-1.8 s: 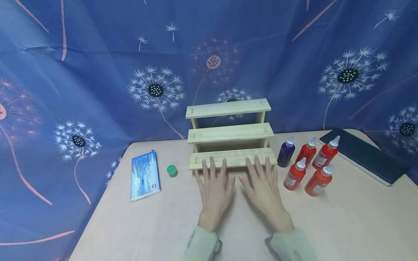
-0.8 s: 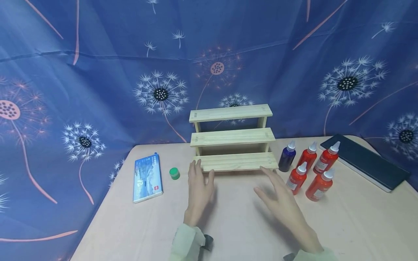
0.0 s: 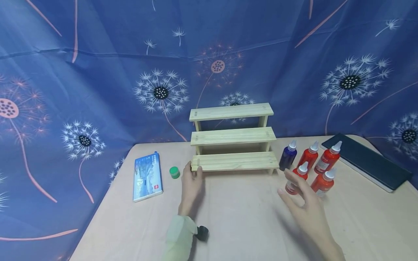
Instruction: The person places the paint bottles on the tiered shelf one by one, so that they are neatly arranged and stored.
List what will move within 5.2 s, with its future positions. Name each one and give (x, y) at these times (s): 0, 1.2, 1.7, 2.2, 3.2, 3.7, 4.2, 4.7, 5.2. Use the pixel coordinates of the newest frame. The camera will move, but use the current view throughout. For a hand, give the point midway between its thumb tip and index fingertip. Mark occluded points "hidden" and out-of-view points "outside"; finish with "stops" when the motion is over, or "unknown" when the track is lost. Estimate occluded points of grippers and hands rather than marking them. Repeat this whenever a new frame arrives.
orange-red paint bottle: (322, 184) (322, 184) (322, 184) (322, 184) (324, 188) (315, 189) (289, 179) (271, 162) (260, 144)
right hand: (287, 180) (345, 181) (350, 183) (334, 182) (329, 186) (319, 188) (292, 178) (274, 161) (261, 144)

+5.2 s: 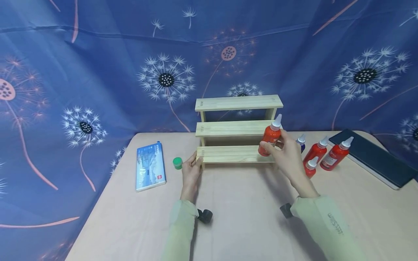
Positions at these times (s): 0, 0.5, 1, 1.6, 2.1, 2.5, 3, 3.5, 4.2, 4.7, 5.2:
orange-red paint bottle: (270, 138) (264, 125) (261, 116) stops
right hand: (271, 138) (266, 125) (262, 113) (260, 112) (262, 111) (269, 117) (275, 154) (290, 173) (315, 183) (319, 174) (311, 167)

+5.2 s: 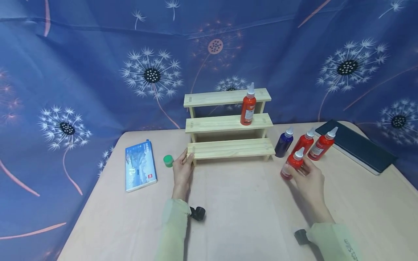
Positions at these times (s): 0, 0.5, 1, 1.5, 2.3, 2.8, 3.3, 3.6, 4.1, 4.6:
red paint bottle: (293, 165) (277, 157) (255, 142) (239, 133) (221, 116) (216, 111) stops
right hand: (299, 159) (281, 152) (256, 139) (240, 128) (222, 110) (216, 103) (214, 105) (214, 106) (222, 113) (242, 130)

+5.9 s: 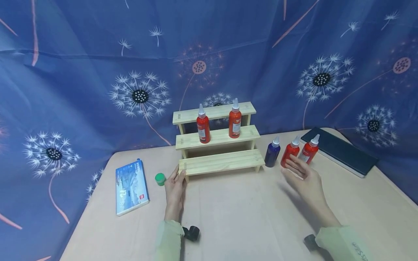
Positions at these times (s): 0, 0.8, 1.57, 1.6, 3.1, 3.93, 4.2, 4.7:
red paint bottle: (309, 151) (309, 151) (308, 152) (308, 152) (298, 162) (264, 155) (256, 151) (247, 147)
right hand: (292, 162) (320, 157) (318, 146) (318, 146) (302, 155) (266, 149) (257, 146) (248, 142)

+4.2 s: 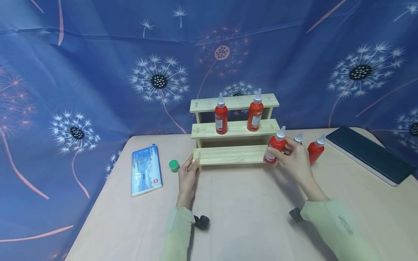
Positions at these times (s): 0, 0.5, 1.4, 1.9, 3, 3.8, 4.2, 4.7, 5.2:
red paint bottle: (275, 147) (265, 142) stops
red paint bottle: (315, 152) (315, 152) (315, 152) (315, 152) (315, 152) (312, 152) (313, 155) (311, 158) (296, 163)
right hand: (278, 142) (268, 137) (272, 141) (301, 155) (328, 155) (318, 147) (319, 150) (315, 154) (298, 160)

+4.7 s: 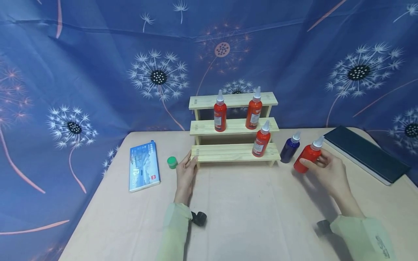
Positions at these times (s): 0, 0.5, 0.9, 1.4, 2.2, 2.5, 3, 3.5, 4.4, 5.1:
red paint bottle: (308, 157) (294, 161) (275, 162) (251, 157) (238, 144) stops
right hand: (312, 152) (295, 158) (277, 160) (253, 157) (239, 142) (238, 141) (240, 141) (250, 156) (295, 160) (305, 149)

